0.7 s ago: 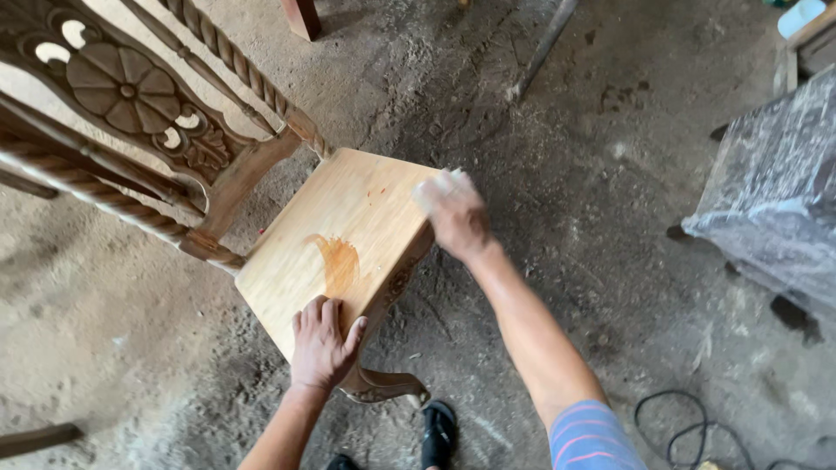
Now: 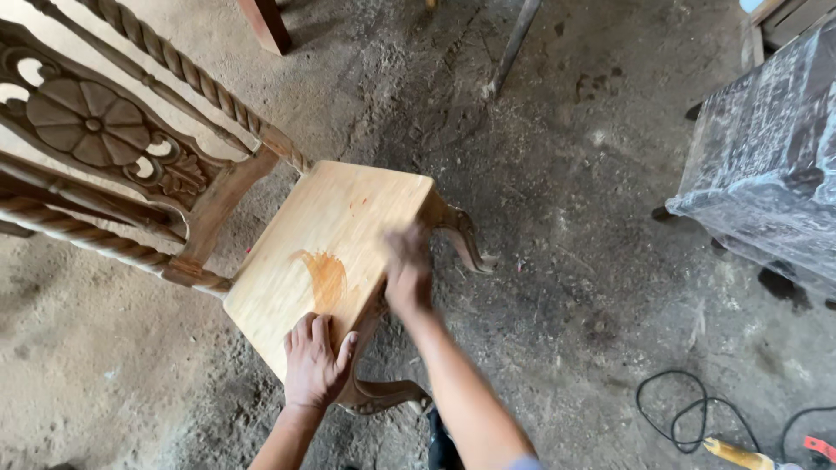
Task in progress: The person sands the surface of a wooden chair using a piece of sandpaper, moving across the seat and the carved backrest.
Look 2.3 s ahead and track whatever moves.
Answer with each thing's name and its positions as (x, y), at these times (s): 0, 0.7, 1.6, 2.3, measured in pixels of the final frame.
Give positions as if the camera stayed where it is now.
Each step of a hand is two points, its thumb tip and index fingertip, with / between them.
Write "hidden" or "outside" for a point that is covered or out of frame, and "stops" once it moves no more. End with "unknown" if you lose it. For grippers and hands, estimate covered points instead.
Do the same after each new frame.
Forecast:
piece of sandpaper: (400, 242) (374, 255) (380, 251) (433, 173)
right hand: (391, 242)/(381, 227) (374, 258)/(363, 240) (387, 240)/(374, 236) (425, 191)/(426, 182)

